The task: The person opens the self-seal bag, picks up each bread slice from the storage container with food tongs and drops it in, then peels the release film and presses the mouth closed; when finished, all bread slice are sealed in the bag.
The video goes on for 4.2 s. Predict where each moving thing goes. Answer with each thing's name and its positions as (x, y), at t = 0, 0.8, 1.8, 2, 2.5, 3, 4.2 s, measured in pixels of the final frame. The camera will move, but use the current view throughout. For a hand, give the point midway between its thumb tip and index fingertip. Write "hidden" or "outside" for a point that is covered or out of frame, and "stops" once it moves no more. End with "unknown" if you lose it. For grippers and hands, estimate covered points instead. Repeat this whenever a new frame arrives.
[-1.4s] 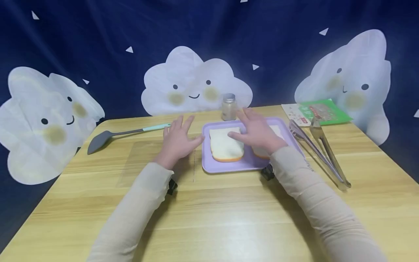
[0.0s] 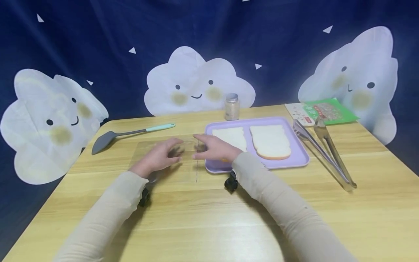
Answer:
left hand: (181, 151) (184, 158) (176, 162) (173, 160) (168, 153) (169, 150) (169, 150)
right hand: (192, 145) (192, 158) (192, 159) (193, 158) (193, 159) (192, 160) (204, 136)

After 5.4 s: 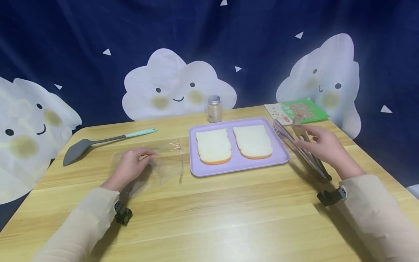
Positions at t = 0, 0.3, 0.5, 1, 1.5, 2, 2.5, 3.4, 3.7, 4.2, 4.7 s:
metal food tongs: (303, 148) (303, 148) (303, 148) (303, 148) (303, 145) (303, 138) (294, 135) (273, 137) (265, 140) (255, 148) (251, 153)
right hand: (297, 133) (304, 140) (304, 143) (304, 147) (307, 146) (307, 140) (297, 137) (276, 138) (269, 142) (258, 149) (254, 153)

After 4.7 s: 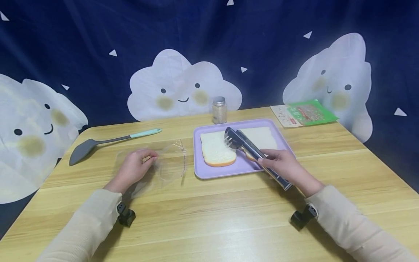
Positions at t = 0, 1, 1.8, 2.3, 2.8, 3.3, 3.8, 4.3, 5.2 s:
metal food tongs: (256, 156) (250, 152) (239, 149) (229, 148) (234, 147) (249, 137) (243, 139) (240, 143) (239, 142)
white bread slice: (218, 148) (212, 147) (209, 143) (207, 143) (210, 140) (226, 130) stops
right hand: (259, 156) (253, 153) (242, 151) (232, 153) (235, 152) (253, 143) (247, 145) (244, 150) (243, 148)

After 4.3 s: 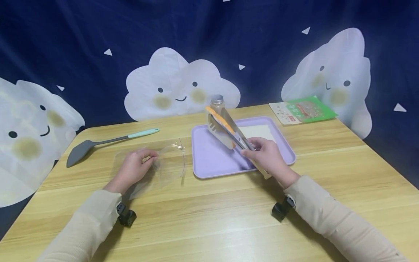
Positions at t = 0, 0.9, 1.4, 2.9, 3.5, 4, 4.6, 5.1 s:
metal food tongs: (239, 142) (237, 141) (238, 140) (230, 156) (227, 163) (225, 159) (222, 160) (218, 160)
white bread slice: (221, 127) (222, 126) (220, 128) (201, 152) (198, 163) (197, 161) (193, 164) (188, 162)
left hand: (155, 157) (154, 158) (154, 158) (160, 161) stops
right hand: (242, 148) (242, 147) (244, 144) (235, 160) (233, 165) (232, 162) (228, 161) (224, 162)

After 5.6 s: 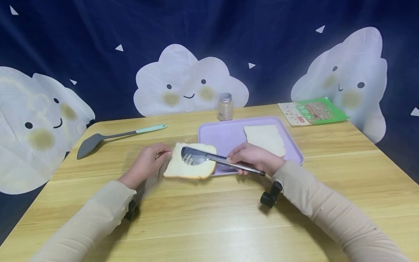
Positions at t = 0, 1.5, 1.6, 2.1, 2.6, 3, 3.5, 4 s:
metal food tongs: (221, 160) (217, 159) (217, 159) (212, 163) (210, 164) (208, 164) (216, 162) (211, 163)
white bread slice: (191, 162) (186, 161) (186, 161) (182, 166) (180, 167) (178, 166) (187, 166) (181, 165)
right hand: (227, 163) (223, 162) (222, 162) (217, 166) (215, 167) (214, 167) (221, 166) (216, 166)

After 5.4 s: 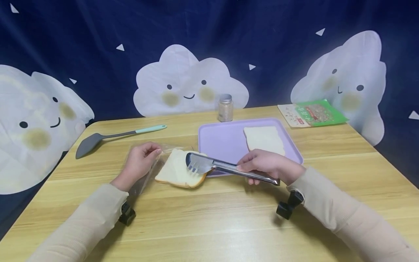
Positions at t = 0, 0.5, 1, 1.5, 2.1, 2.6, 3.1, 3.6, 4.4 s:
clear plastic self-seal bag: (154, 166) (154, 166) (154, 166) (149, 163) (150, 162) (148, 159) (148, 158) (150, 162) (148, 163)
metal food tongs: (230, 168) (235, 172) (234, 171) (226, 167) (223, 166) (221, 167) (222, 167) (222, 164) (218, 165)
white bread slice: (183, 169) (184, 169) (181, 167) (173, 166) (173, 162) (171, 161) (172, 162) (175, 157) (170, 159)
left hand: (159, 151) (160, 151) (163, 151) (166, 154) (164, 153) (161, 150) (159, 142) (163, 150) (162, 150)
right hand: (236, 172) (240, 175) (239, 174) (232, 170) (228, 169) (224, 168) (225, 169) (227, 167) (223, 167)

